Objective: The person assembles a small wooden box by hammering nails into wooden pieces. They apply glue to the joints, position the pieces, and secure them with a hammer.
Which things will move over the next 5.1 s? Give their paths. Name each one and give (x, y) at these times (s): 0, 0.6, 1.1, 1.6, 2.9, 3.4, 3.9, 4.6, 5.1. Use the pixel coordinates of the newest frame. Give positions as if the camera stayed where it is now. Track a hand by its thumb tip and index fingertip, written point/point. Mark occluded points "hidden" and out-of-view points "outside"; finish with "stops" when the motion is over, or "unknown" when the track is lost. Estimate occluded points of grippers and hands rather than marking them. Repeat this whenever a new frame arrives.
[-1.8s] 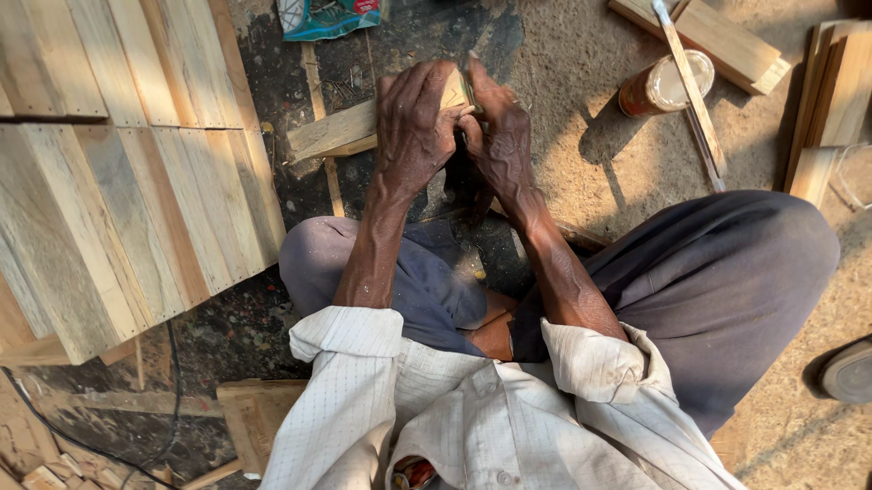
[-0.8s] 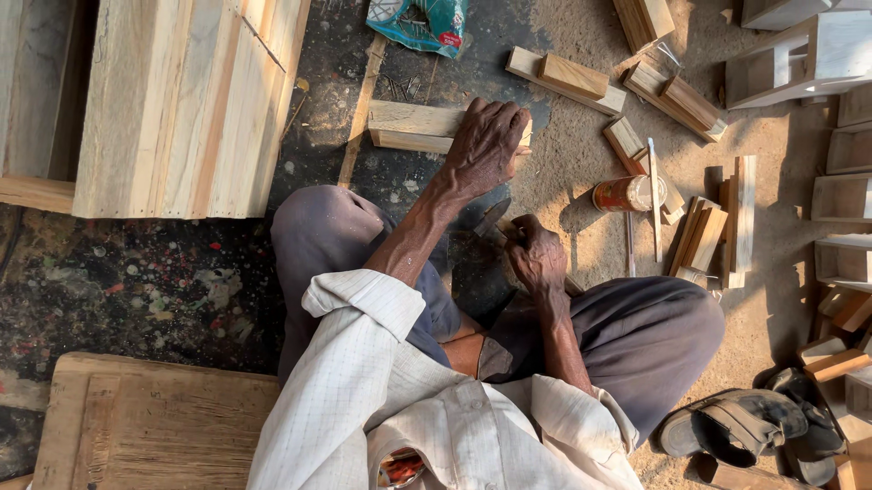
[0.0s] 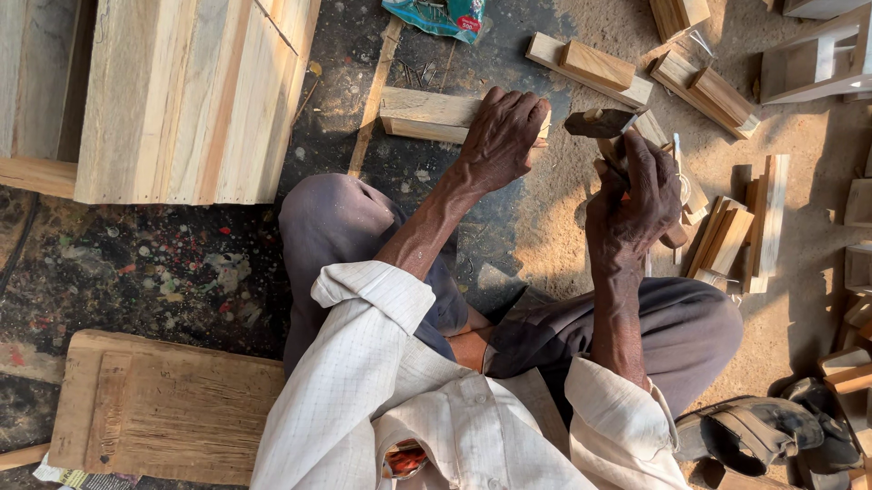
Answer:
small rectangular wooden frame: (461, 118) (455, 122) (448, 124) (446, 124) (455, 121) (454, 120) (454, 119) (467, 102) (477, 93)
hammer with wooden handle: (612, 144) (567, 199) (534, 193) (582, 163) (619, 143) (624, 136) (609, 140) (595, 169) (575, 187)
left hand: (522, 141)/(538, 112) (510, 134)/(536, 110) (511, 139)/(531, 116) (510, 136)/(530, 115) (510, 144)/(533, 114) (510, 141)/(533, 110) (509, 138)/(535, 101) (536, 115)/(551, 83) (548, 110)/(561, 82)
right hand: (610, 162)/(630, 132) (552, 208)/(571, 183) (503, 209)/(520, 190) (550, 175)/(569, 153) (585, 156)/(605, 144) (581, 159)/(603, 144) (577, 158)/(590, 144) (588, 161)/(603, 149) (579, 171)/(600, 159)

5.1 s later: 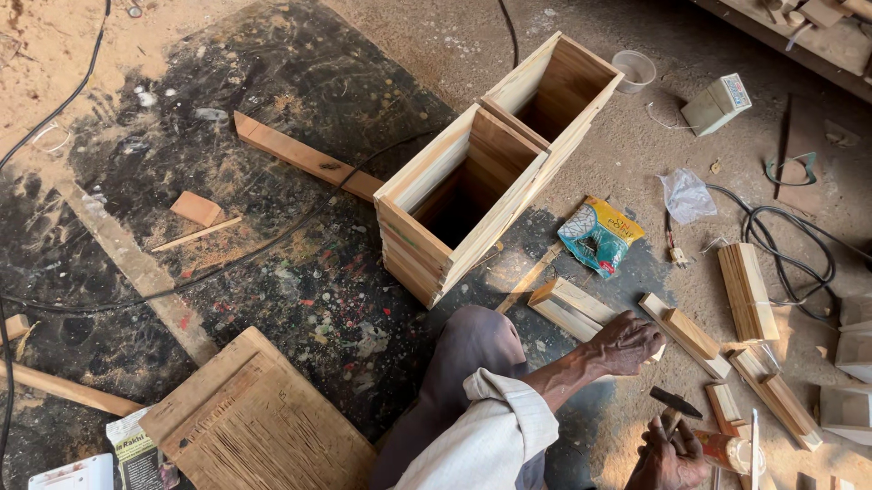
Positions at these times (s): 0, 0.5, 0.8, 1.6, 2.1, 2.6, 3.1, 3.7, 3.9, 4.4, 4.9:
small rectangular wooden frame: (593, 317) (585, 327) (578, 327) (577, 325) (584, 320) (578, 316) (575, 334) (532, 323) (534, 324) (531, 331) (526, 329)
hammer with wooden handle: (669, 418) (733, 407) (692, 379) (694, 379) (664, 437) (639, 435) (666, 432) stops
left hand: (645, 354)/(662, 339) (640, 358)/(669, 331) (627, 359)/(656, 331) (622, 359)/(653, 332) (634, 347)/(656, 327) (567, 286)/(562, 283) (597, 325)/(603, 318) (568, 387)/(591, 361) (572, 379)/(597, 359) (559, 378)/(587, 358) (557, 376)/(583, 356)
right hand: (657, 414)/(675, 413) (702, 426)/(738, 421) (659, 393)/(676, 382) (649, 393)/(663, 383) (633, 434)/(662, 424) (585, 420)/(617, 405) (595, 399)/(630, 386) (555, 369)/(576, 353) (550, 355)/(567, 350) (565, 353)/(570, 360) (557, 351)/(567, 356)

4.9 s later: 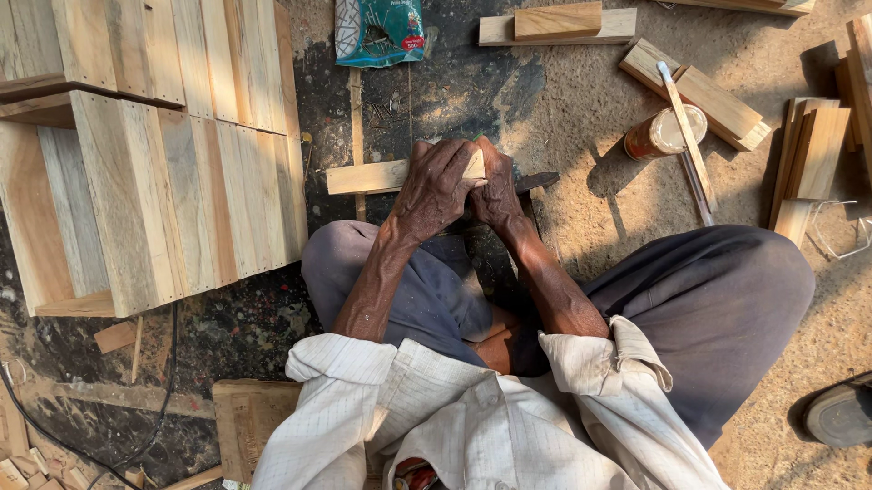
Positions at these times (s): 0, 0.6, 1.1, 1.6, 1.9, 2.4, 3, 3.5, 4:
small rectangular wooden frame: (402, 174) (405, 173) (406, 174) (406, 171) (416, 164) (435, 150) (433, 158) (428, 161) (426, 161)
hammer with wooden handle: (527, 197) (527, 197) (527, 197) (527, 197) (527, 197) (532, 205) (530, 261) stops
left hand: (470, 185)/(472, 146) (471, 181)/(476, 146) (471, 181)/(475, 144) (479, 177)/(477, 142) (483, 166)/(490, 131) (504, 157)/(505, 124) (498, 164)/(502, 124) stops
right hand: (452, 161)/(468, 155) (459, 153)/(469, 151) (458, 158)/(472, 154) (460, 165)/(471, 142) (506, 189)/(516, 135) (536, 215)/(574, 166) (505, 163)/(498, 127) (506, 164)/(499, 138) (515, 183)/(540, 130)

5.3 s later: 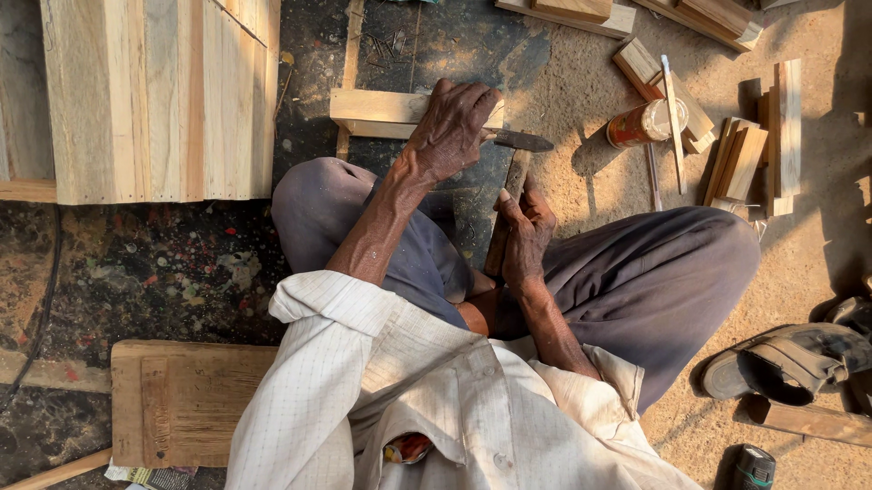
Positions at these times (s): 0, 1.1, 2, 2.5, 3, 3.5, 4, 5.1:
small rectangular wooden frame: (414, 114) (389, 125) (383, 132) (384, 132) (383, 132) (401, 124) (418, 116) (404, 119)
hammer with wooden handle: (515, 170) (522, 173) (522, 173) (522, 173) (522, 173) (522, 173) (528, 174) (457, 190)
left hand: (481, 127)/(497, 96) (469, 147)/(475, 108) (453, 150)/(467, 112) (445, 147)/(469, 114) (450, 151)/(470, 117) (466, 145)/(487, 103) (483, 129)/(497, 103) (481, 138)/(491, 105)
right hand: (504, 192)/(521, 165) (435, 144)/(448, 122) (436, 113)/(454, 134) (432, 119)/(450, 133) (426, 128)/(447, 134) (471, 164)/(517, 126) (522, 192)/(554, 161) (448, 219)/(460, 176)

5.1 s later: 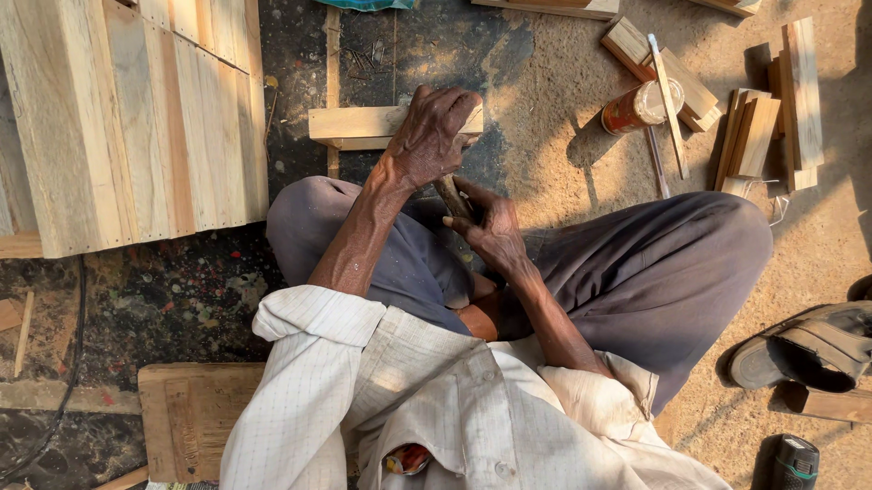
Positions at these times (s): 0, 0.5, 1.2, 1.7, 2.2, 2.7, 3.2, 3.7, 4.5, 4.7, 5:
hammer with wooden handle: (450, 193) (459, 187) (531, 140) (517, 114) (533, 125) (525, 122) (509, 125) (530, 125) (533, 126) (523, 117) (525, 115)
left hand: (473, 137)/(478, 103) (467, 137)/(478, 101) (493, 136)/(484, 101) (481, 127)/(483, 101) (483, 131)/(484, 103) (480, 134)/(478, 104) (482, 129)/(481, 99) (480, 134)/(479, 77) (481, 132)/(480, 79) (478, 130)/(480, 76) (473, 132)/(480, 76)
right hand: (446, 223)/(455, 177) (452, 215)/(467, 171) (530, 191)/(561, 142) (544, 161)/(550, 117) (547, 163)/(567, 126) (536, 172)/(547, 131) (533, 182)/(530, 139) (541, 164)/(555, 130) (548, 159)/(561, 124) (533, 168)/(546, 122) (539, 161)/(545, 121)

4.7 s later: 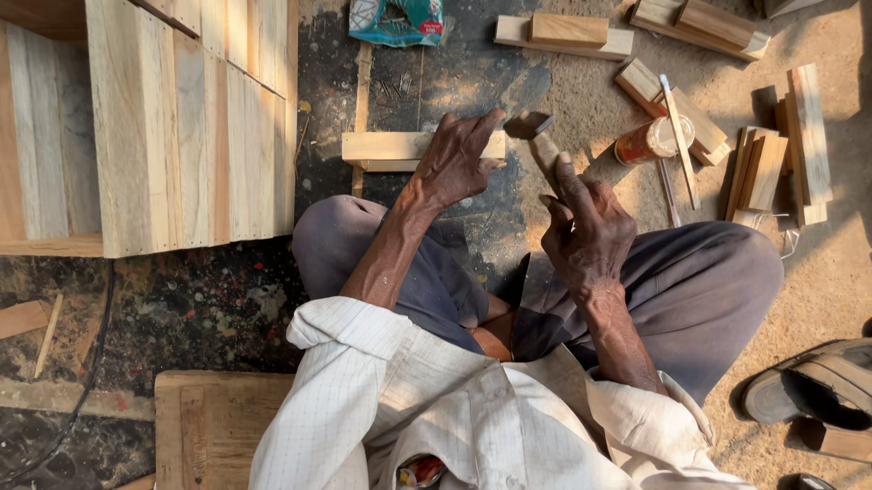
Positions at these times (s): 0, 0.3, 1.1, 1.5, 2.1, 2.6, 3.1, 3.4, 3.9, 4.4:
small rectangular wooden frame: (422, 150) (421, 150) (420, 150) (419, 151) (427, 148) (476, 155) (471, 176) (469, 178) (468, 173) (460, 158)
hammer with wooden handle: (544, 150) (546, 148) (538, 146) (528, 152) (560, 171) (559, 162) stops
left hand: (495, 159)/(499, 110) (490, 161)/(499, 110) (495, 161)/(494, 106) (491, 157)/(495, 104) (385, 129)/(330, 108) (406, 148)/(397, 136) (401, 182)/(392, 161) (401, 190)/(391, 167) (397, 177)/(389, 155) (399, 162)/(388, 145)
right hand: (549, 196)/(562, 155) (555, 190)/(562, 154) (554, 198)/(549, 158) (536, 191)/(542, 153) (556, 195)/(579, 158) (550, 143)/(545, 125) (554, 176)/(541, 158) (549, 183)/(536, 163) (548, 180)/(533, 161) (540, 174)/(529, 152)

